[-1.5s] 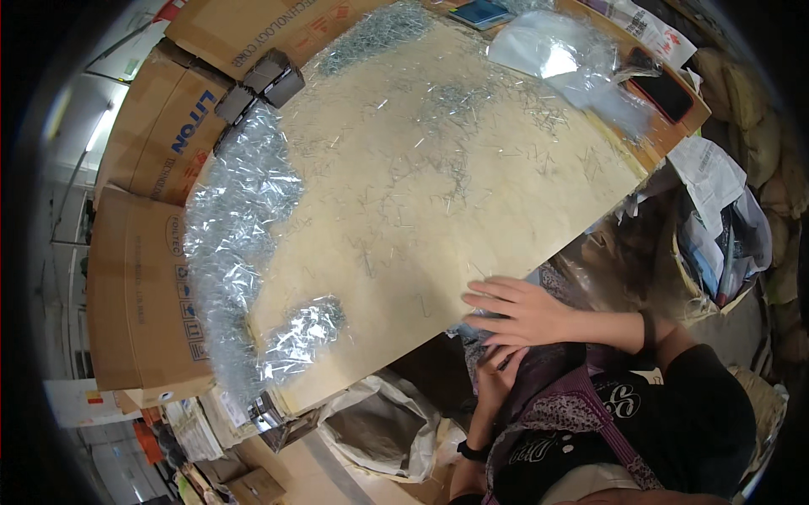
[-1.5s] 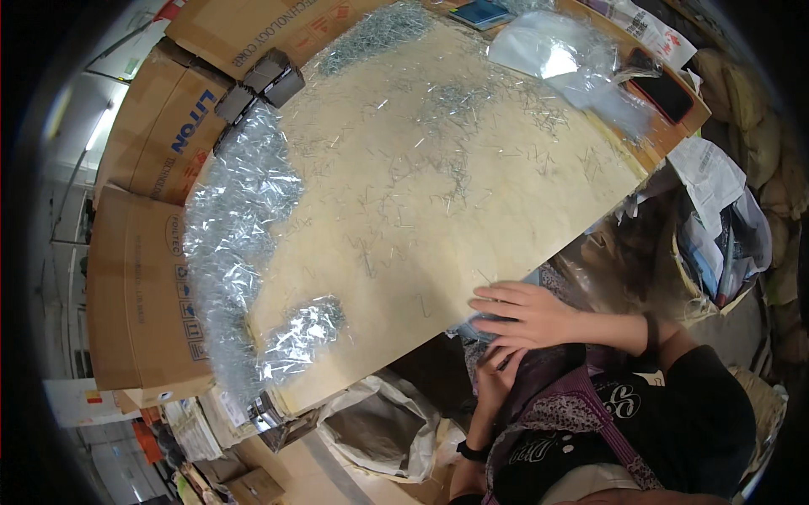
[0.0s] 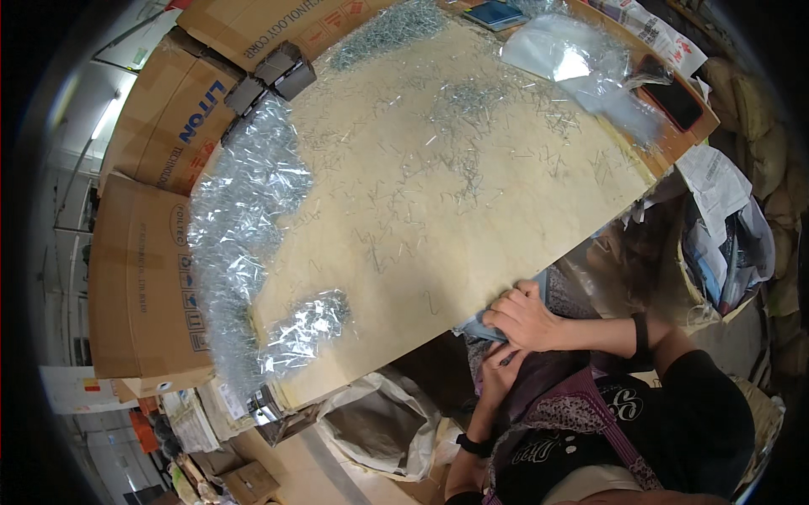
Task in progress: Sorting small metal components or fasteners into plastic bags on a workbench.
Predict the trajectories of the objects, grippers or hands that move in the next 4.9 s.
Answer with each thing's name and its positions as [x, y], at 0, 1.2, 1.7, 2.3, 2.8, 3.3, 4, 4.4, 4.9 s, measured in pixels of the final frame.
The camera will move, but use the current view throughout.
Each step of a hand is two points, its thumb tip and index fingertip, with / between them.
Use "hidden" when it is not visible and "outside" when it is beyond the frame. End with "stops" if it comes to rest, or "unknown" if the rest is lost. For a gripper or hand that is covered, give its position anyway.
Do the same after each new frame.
small clear plastic bag of metal pins: hidden [535, 354] [507, 351] [401, 288] [327, 315] stops
small clear plastic bag: hidden hidden hidden hidden [601, 108] [583, 205] [543, 351] [531, 345] [526, 351]
left hand: [525, 351]/[522, 344] [527, 354]/[528, 348] [526, 350]/[500, 316] [413, 288]/[376, 270] [337, 316]/[301, 315] [468, 313]/[441, 293] [517, 343]/[515, 339] [517, 351]/[513, 348] [525, 349]/[523, 341]
right hand: [495, 337]/[486, 318] [551, 352]/[541, 338] [541, 350]/[529, 353] [477, 148]/[457, 137] [608, 131]/[605, 116] [595, 206]/[583, 198] [537, 328]/[541, 326] [547, 338]/[549, 326] [440, 221]/[421, 183]

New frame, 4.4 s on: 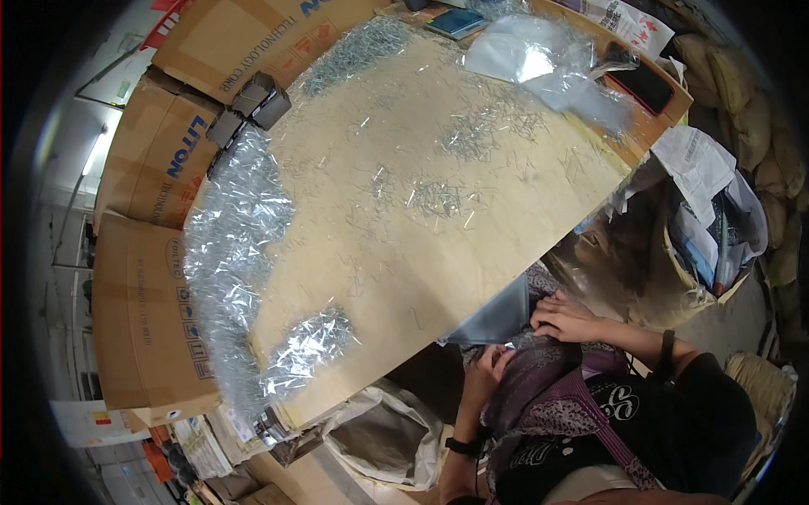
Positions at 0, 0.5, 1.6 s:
bunch of loose metal pins: [436, 198] [433, 200] [492, 291]
right hand: [536, 340]/[538, 328] [415, 239]/[394, 204] [502, 348]/[475, 318]

